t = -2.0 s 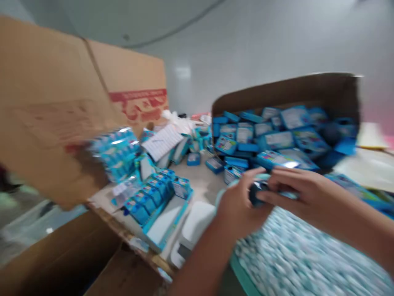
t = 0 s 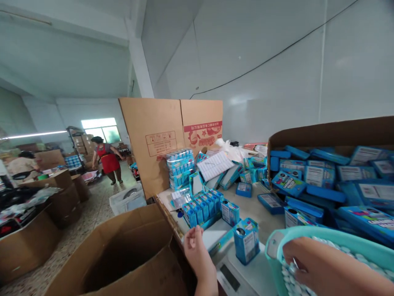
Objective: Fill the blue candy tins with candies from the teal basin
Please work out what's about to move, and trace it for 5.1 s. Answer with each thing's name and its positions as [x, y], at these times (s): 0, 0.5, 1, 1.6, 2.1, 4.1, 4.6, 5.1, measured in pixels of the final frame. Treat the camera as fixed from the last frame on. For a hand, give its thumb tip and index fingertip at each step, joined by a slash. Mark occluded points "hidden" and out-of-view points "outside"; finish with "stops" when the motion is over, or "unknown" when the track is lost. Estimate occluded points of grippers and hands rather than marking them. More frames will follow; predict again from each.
blue candy tin: [247, 241] [247, 241] [247, 241] [247, 228] [303, 189] [312, 205] [334, 216] [365, 230]
left hand: [195, 227]/[194, 230] [206, 234]/[203, 236] [212, 233]/[208, 235] [253, 232]/[242, 217] [299, 203]/[329, 200] [362, 236]/[304, 192] unknown

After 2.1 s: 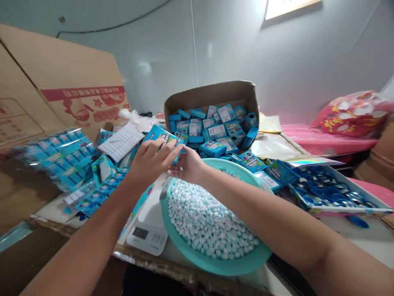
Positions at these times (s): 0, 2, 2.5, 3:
blue candy tin: [165, 144] [172, 154] [179, 156] [188, 159]
left hand: [170, 156]/[183, 146] [190, 163]/[170, 146] unknown
right hand: [182, 146]/[172, 153] [177, 153]/[174, 158] unknown

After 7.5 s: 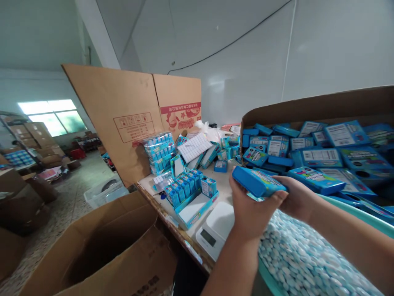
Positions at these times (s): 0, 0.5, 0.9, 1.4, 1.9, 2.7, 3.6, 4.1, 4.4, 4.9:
blue candy tin: [259, 183] [256, 184] [245, 177] [230, 195] [222, 201] [222, 201] [252, 167] [252, 176] [221, 189] [223, 201]
left hand: [290, 194]/[241, 170] [263, 177]/[245, 177] [234, 171]/[252, 180] [234, 199]/[225, 194] [200, 196]/[197, 191] [190, 205]/[185, 202] [256, 176]/[270, 166] [251, 182]/[254, 167] [228, 194]/[217, 184] [189, 189]/[185, 185]

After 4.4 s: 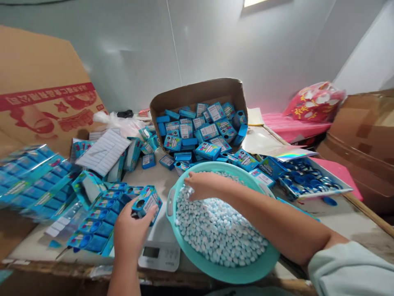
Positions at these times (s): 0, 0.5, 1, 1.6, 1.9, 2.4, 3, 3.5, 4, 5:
blue candy tin: [147, 204] [154, 213] [154, 213] [150, 218] [152, 205] [165, 186] [176, 185] [148, 214] [150, 216] [152, 215]
left hand: [155, 206]/[143, 199] [103, 234]/[99, 228] [116, 242]/[113, 238] [152, 226]/[128, 212] [157, 206]/[146, 193] [167, 192]/[177, 178] [177, 191]/[180, 174] [157, 210]/[140, 201] [109, 227]/[111, 225] [155, 225]/[147, 210]
right hand: [191, 203]/[189, 189] [197, 201]/[190, 197] unknown

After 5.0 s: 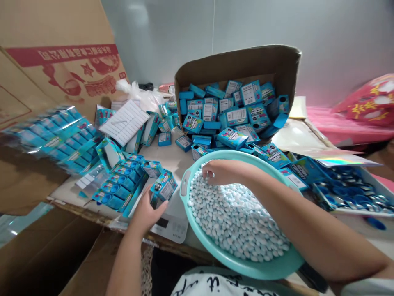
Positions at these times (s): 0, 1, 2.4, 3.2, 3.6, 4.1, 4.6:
blue candy tin: [163, 188] [159, 179] [170, 191] [172, 173] [171, 179] [168, 186] [168, 186]
left hand: [166, 199]/[160, 183] [168, 185]/[157, 175] [135, 201]/[130, 199] [177, 186]/[188, 173] [171, 185]/[166, 171] [138, 194]/[130, 184] [136, 199]/[132, 195]
right hand: [212, 180]/[205, 180] [203, 190]/[205, 179] [211, 173]/[205, 178] [206, 177]/[201, 175] [207, 181]/[201, 175] [208, 192]/[203, 181] [214, 184]/[208, 185]

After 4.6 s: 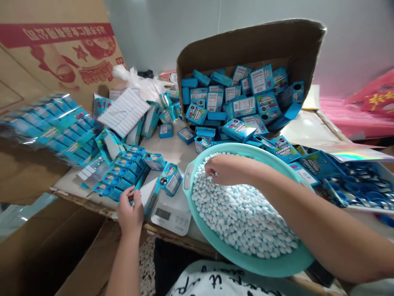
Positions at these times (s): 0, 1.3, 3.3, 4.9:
blue candy tin: [171, 179] [154, 166] [155, 160] [155, 160]
blue candy tin: hidden hidden [231, 182] [216, 158]
left hand: [137, 191]/[133, 187] [142, 171]/[150, 162] [182, 177]/[169, 153] [217, 167]/[212, 145]
right hand: [218, 178]/[212, 179] [218, 176]/[205, 173] [241, 187]/[234, 163] unknown

